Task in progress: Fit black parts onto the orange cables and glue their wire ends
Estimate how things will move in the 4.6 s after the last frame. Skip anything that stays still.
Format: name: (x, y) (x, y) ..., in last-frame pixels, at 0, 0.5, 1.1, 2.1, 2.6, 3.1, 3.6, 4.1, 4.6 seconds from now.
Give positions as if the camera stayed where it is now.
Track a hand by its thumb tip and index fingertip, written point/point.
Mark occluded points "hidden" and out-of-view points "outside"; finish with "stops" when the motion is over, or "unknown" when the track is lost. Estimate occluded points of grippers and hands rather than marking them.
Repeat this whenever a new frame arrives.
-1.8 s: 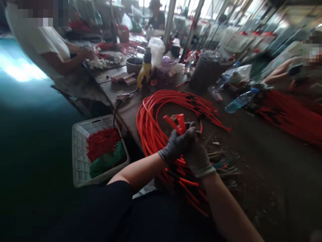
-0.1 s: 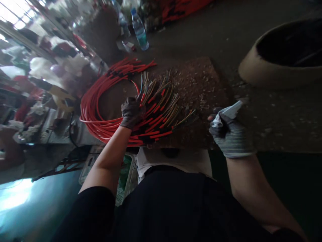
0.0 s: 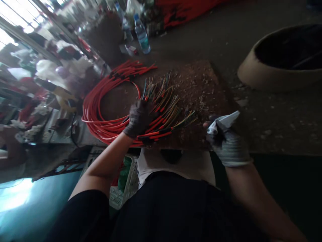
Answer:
white glue tube: (223, 122) (200, 145) (189, 127) (178, 109) (161, 124) (145, 137) (130, 145) (136, 139) (141, 135)
orange cable with colored wire ends: hidden (120, 140) (114, 149) (131, 136) (118, 137) (94, 146) stops
left hand: (156, 117)/(153, 110) (154, 132)/(154, 129) (159, 130)/(160, 128) (153, 112)/(145, 113) (137, 105)/(137, 111) (131, 161)/(118, 121) (140, 156)/(118, 117) (141, 156)/(121, 116) (129, 146)/(121, 114)
right hand: (214, 121)/(212, 118) (193, 142)/(193, 138) (182, 124)/(173, 126) (171, 106)/(171, 105) unknown

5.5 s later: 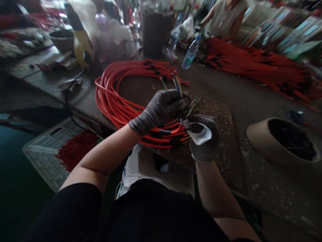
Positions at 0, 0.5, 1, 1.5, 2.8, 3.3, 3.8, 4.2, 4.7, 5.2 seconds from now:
white glue tube: (199, 134) (212, 158) (196, 156) (249, 152) (250, 152) (235, 150) (222, 149) (196, 147) (178, 147) (174, 132)
orange cable with colored wire ends: (151, 131) (149, 124) (148, 125) (143, 128) hidden hidden hidden hidden hidden hidden
orange cable with colored wire ends: hidden hidden hidden hidden (143, 129) (142, 128) (140, 128) (133, 127) (125, 127) (117, 125)
left hand: (198, 99)/(188, 103) (202, 200)/(207, 198) (200, 203)/(200, 198) (165, 140)/(166, 131) (183, 150)/(184, 145) (197, 142)/(196, 137) (201, 131)/(191, 128) (172, 159)/(168, 119) (169, 161)/(161, 117) (161, 112)/(163, 111)
right hand: (186, 122)/(186, 119) (195, 158)/(193, 149) (185, 156)/(182, 154) (240, 148)/(229, 141) (239, 142)/(222, 141) unknown

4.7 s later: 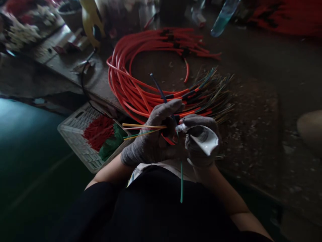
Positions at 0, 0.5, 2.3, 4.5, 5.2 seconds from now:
white glue tube: (202, 138) (196, 119) hidden hidden (214, 180)
orange cable with colored wire ends: (138, 112) (129, 110) (146, 117) hidden hidden
orange cable with colored wire ends: hidden hidden hidden (138, 154) (127, 140)
left hand: (190, 154)/(183, 100) (184, 93)/(185, 93) (167, 129)/(166, 125) (237, 178)/(213, 150) (201, 219)/(195, 143)
right hand: (183, 127)/(185, 124) (185, 115)/(183, 111) unknown

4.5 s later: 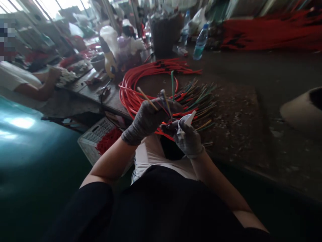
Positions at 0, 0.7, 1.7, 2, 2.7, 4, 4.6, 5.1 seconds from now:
white glue tube: hidden (180, 131) (187, 115) (187, 113) (198, 130) (195, 137) (198, 137) (260, 118)
orange cable with colored wire ends: (133, 111) (128, 106) (133, 97) (134, 97) (150, 114) (148, 116) (149, 115) (142, 113)
left hand: (178, 114)/(177, 113) (169, 146)/(158, 101) (173, 84)/(170, 95) (170, 85)/(170, 92) (199, 171)/(204, 168) (204, 182)/(212, 178) (200, 175)/(210, 174) (159, 121)/(161, 118)

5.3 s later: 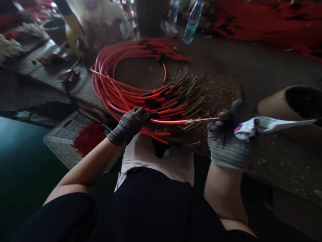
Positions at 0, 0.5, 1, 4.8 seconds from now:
white glue tube: (267, 125) (259, 125) (220, 120) (195, 118)
orange cable with colored wire ends: (123, 111) (130, 115) (134, 116) hidden
left hand: (146, 121)/(147, 120) (172, 131)/(174, 125) (176, 127)/(177, 121) (157, 96)/(158, 93)
right hand: (254, 120)/(242, 107) (247, 119)/(230, 110) (217, 119)/(209, 119) (171, 115)/(169, 118)

